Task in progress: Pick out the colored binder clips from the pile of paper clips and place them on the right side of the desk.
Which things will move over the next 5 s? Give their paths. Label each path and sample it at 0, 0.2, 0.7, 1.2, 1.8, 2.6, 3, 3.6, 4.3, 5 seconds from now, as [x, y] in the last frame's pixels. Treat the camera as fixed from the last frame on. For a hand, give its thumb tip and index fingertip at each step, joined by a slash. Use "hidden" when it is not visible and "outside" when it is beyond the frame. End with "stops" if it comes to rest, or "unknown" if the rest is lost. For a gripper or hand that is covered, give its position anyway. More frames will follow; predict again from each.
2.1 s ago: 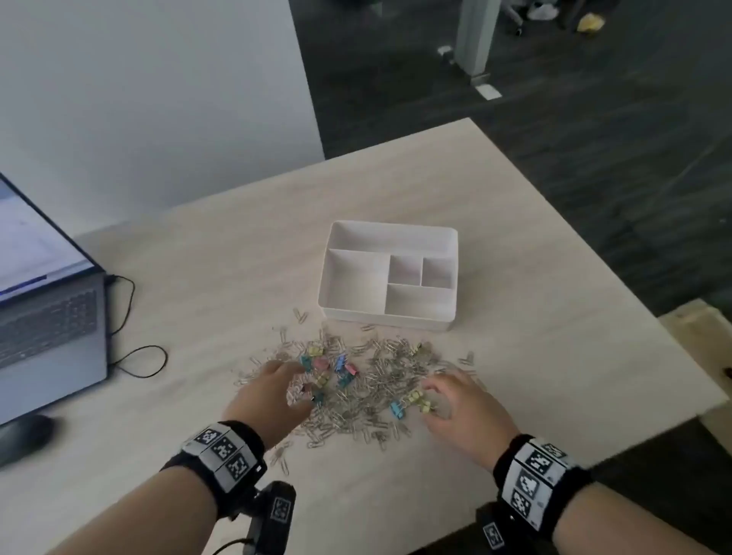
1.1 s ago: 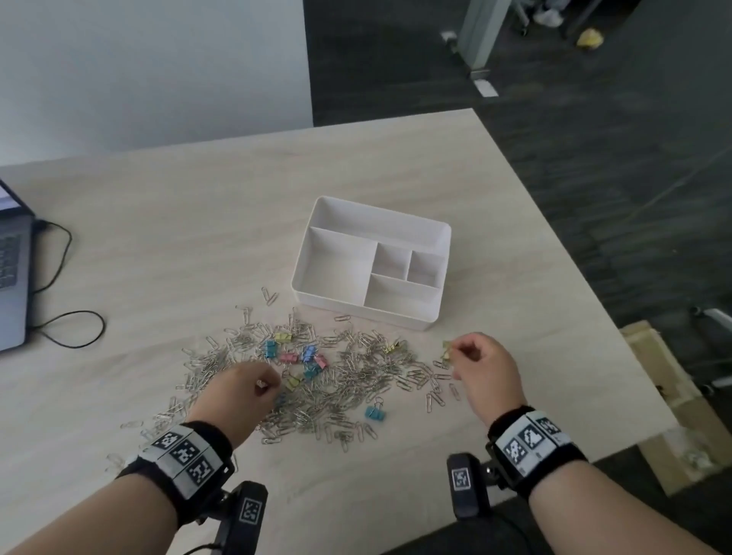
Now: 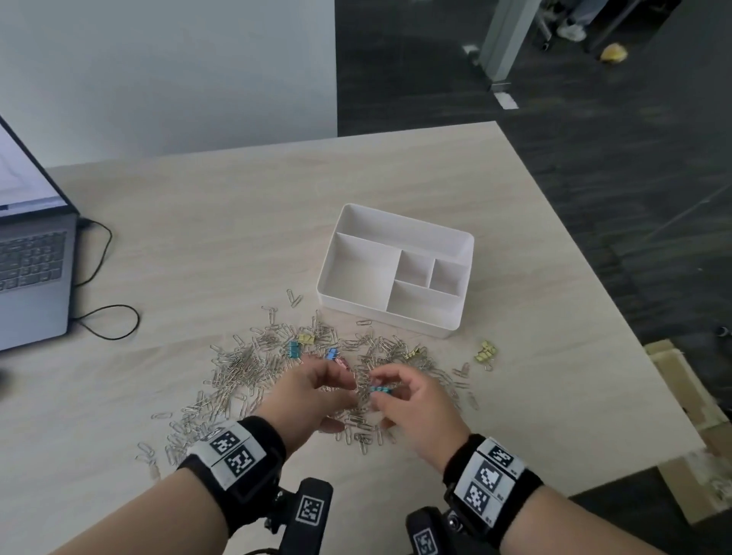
teal binder clip: [383, 390] [471, 361] [493, 366] stops
pink binder clip: [392, 361] [422, 362] [503, 364] [512, 354] stops
yellow binder clip: [413, 352] [413, 352] [413, 352] [414, 361] [479, 344] [501, 327] stops
teal binder clip: [294, 349] [294, 349] [298, 352] hidden hidden hidden hidden hidden [494, 330] [494, 330]
yellow binder clip: [305, 338] [305, 338] [305, 338] hidden hidden [293, 355] [292, 353] [292, 350] hidden hidden
light blue binder clip: [392, 417] [392, 417] [392, 417] [392, 417] [392, 417] [392, 417] [392, 417] [392, 417] [390, 415] [374, 392]
left hand: [354, 399]/[351, 388] [317, 381]/[321, 380] [312, 352]/[310, 325] [311, 365]/[315, 366] [292, 373]/[302, 375] [284, 371]/[281, 361] [335, 391]/[333, 381] [304, 359]/[300, 335] [324, 372]/[315, 375] [361, 365]/[364, 372]
right hand: [370, 397]/[368, 373] [459, 361]/[462, 348] [489, 366]/[500, 345] [417, 362]/[407, 349] [480, 344]/[481, 345] [394, 397]/[391, 391] [330, 400]/[328, 371] [483, 333]/[485, 324] [388, 412]/[393, 411] [369, 356]/[362, 364]

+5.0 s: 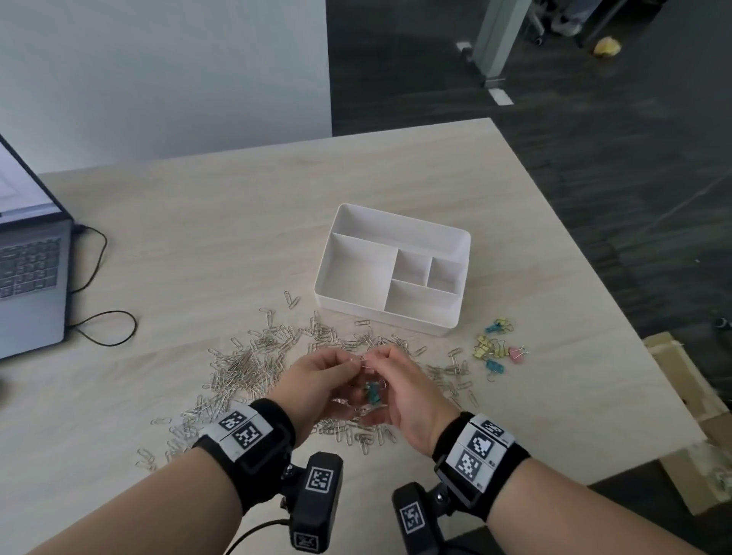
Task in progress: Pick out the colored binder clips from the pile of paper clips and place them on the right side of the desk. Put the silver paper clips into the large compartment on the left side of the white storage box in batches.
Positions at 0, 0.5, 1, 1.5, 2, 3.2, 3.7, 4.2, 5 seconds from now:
light blue binder clip: [373, 392] hidden hidden hidden [508, 345] stops
dark blue binder clip: hidden hidden [333, 358] hidden hidden hidden hidden [520, 376] [520, 376]
pink binder clip: [343, 364] [343, 364] [343, 364] [324, 365] hidden hidden [519, 352] stops
teal binder clip: hidden hidden hidden [328, 380] [341, 368] hidden [526, 379] [517, 398] [517, 398]
pile of silver paper clips: [320, 372] [320, 372] [320, 372] [320, 372] [320, 372] [320, 372] [320, 372] [321, 388] [321, 386]
left hand: [360, 366]/[362, 372] [348, 362]/[353, 360] [343, 367]/[352, 338] [325, 365]/[330, 364] [327, 363]/[327, 354] [333, 393]/[341, 397] [291, 383]/[294, 377] [270, 423]/[223, 349] [271, 386]/[275, 377]
right hand: [367, 356]/[361, 365] [449, 355]/[444, 347] [528, 351]/[524, 333] [478, 359]/[470, 341] [327, 380]/[335, 333] [526, 354]/[525, 347] [510, 371]/[520, 348] [371, 410]/[397, 346] [356, 390]/[350, 383]

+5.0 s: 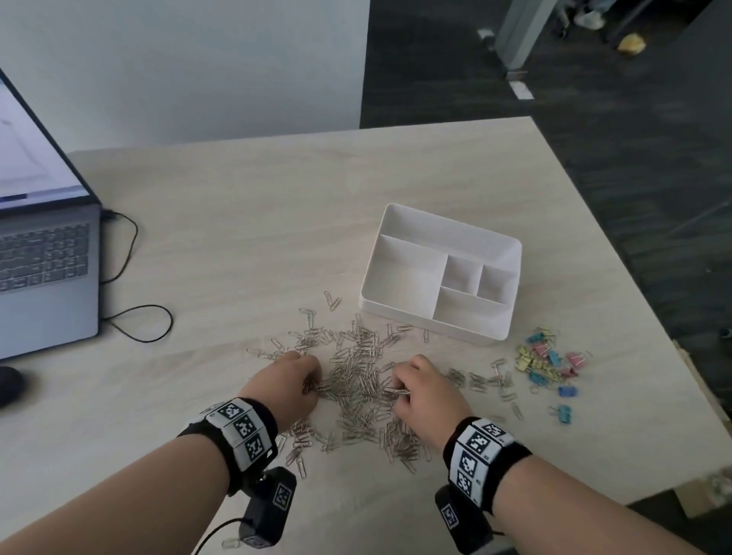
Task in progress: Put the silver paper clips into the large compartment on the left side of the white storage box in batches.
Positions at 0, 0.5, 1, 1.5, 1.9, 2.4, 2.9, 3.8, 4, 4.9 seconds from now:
pile of silver paper clips: [357, 389] [371, 402] [371, 402] [371, 402] [371, 402] [354, 391] [362, 387] [373, 397] [379, 393] [361, 386]
bunch of silver paper clips: [396, 389] [403, 302] [380, 286] [403, 291] stops
bunch of silver paper clips: [313, 385] [302, 380] [304, 378] [387, 279] [406, 289] hidden hidden hidden hidden hidden
left hand: [316, 391]/[319, 382] [309, 390]/[315, 383] [313, 388]/[313, 383] [396, 292]/[392, 288] [405, 280]/[403, 269] [307, 333]/[313, 316] [312, 362]/[317, 320] [347, 395]/[356, 342] [338, 381]/[336, 328] [316, 395]/[309, 344]
right hand: [403, 399]/[398, 392] [391, 308]/[395, 308] [389, 283]/[383, 277] [441, 368]/[431, 356] [444, 379]/[436, 358] [392, 391]/[379, 355] [398, 322]/[397, 291] [418, 401]/[411, 362] [459, 402]/[466, 363] [408, 396]/[434, 353]

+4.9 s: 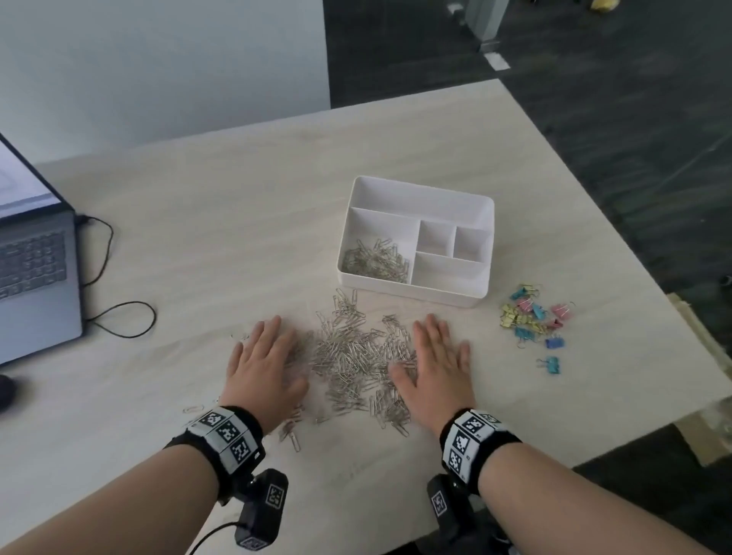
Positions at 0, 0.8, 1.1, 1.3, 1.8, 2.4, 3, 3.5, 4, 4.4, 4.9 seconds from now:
pile of silver paper clips: [355, 364] [352, 355] [343, 359] [330, 363] [319, 363] [336, 350] [341, 346] [338, 347] [333, 367] [345, 362] [347, 360]
left hand: [302, 370]/[291, 323] [335, 368]/[310, 316] [232, 372]/[221, 340] [159, 401]/[154, 392] [249, 392]/[254, 385] [203, 483]/[187, 467] [241, 432]/[234, 426] [253, 503]/[231, 481] [318, 417]/[294, 414] [323, 404]/[300, 329] [328, 366]/[334, 348]
right hand: [393, 362]/[417, 319] [354, 358]/[370, 311] [357, 356]/[359, 318] [348, 355]/[346, 321] [324, 378]/[315, 353] [232, 446]/[203, 406] [292, 397]/[290, 394] [273, 403]/[278, 397] [349, 365]/[346, 354] [363, 407]/[376, 336] [359, 376]/[356, 351]

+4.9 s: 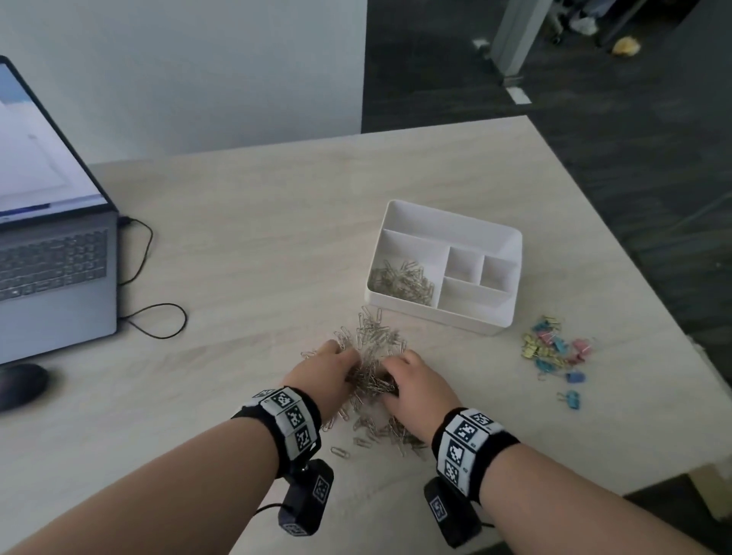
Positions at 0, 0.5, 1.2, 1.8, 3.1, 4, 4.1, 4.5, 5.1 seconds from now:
pile of silver paper clips: [369, 378] [376, 388] [376, 388] [376, 388] [373, 376] [376, 395] stops
bunch of silver paper clips: [384, 381] [406, 358] [391, 279] hidden hidden hidden hidden hidden hidden
bunch of silver paper clips: hidden [337, 356] [346, 303] [414, 259] hidden hidden hidden hidden hidden
bunch of silver paper clips: hidden hidden hidden hidden hidden [414, 292] [410, 273] [393, 261] hidden
bunch of silver paper clips: hidden hidden hidden hidden hidden [340, 354] [337, 354] [338, 342] [401, 247]
left hand: [351, 383]/[357, 365] [348, 363]/[346, 361] [360, 309]/[360, 309] [413, 252]/[415, 250] [362, 384]/[368, 361] [355, 363]/[353, 358] [352, 361]/[351, 356] [350, 349]/[351, 343] [405, 252]/[407, 245]
right hand: [381, 394]/[378, 370] [394, 369]/[395, 364] [389, 283]/[383, 276] [424, 313]/[417, 312] [377, 394]/[376, 370] [401, 299]/[403, 299] [403, 279]/[402, 278] [395, 261]/[390, 248] [449, 297]/[439, 295]

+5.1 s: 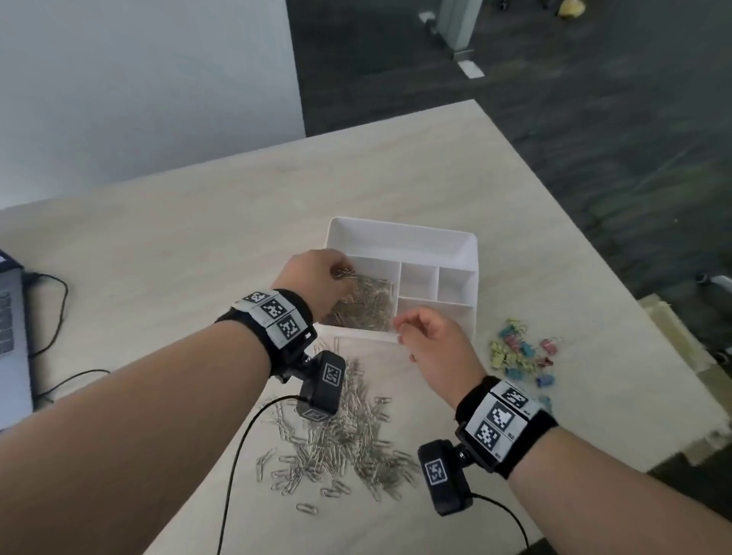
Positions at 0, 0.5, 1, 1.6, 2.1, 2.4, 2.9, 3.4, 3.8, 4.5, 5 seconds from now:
pile of silver paper clips: [341, 441] [341, 441] [341, 441] [337, 427] [333, 434] [338, 428] [341, 433] [345, 426] stops
bunch of silver paper clips: [345, 274] [367, 283] hidden hidden hidden hidden hidden hidden hidden hidden hidden
bunch of silver paper clips: hidden hidden hidden hidden hidden hidden [331, 408] [329, 323] [368, 301] hidden hidden
bunch of silver paper clips: hidden hidden hidden hidden hidden hidden [367, 409] [386, 361] [388, 366] [345, 281] hidden
left hand: [351, 279]/[353, 271] [375, 274]/[371, 265] [336, 369]/[340, 367] [312, 458]/[307, 414] [323, 491]/[319, 387] [331, 451]/[332, 394] [330, 415]/[336, 405] [344, 333]/[344, 329] [357, 306]/[367, 301] [284, 359]/[292, 359] [290, 390]/[297, 357]
right hand: [403, 325]/[392, 324] [427, 352]/[419, 354] [397, 459]/[393, 388] [362, 450]/[349, 406] [345, 485]/[335, 389] [346, 445]/[330, 405] [362, 420]/[353, 412] [374, 371]/[371, 370] [378, 376]/[375, 375] [337, 282]/[336, 279] [366, 336]/[354, 332]

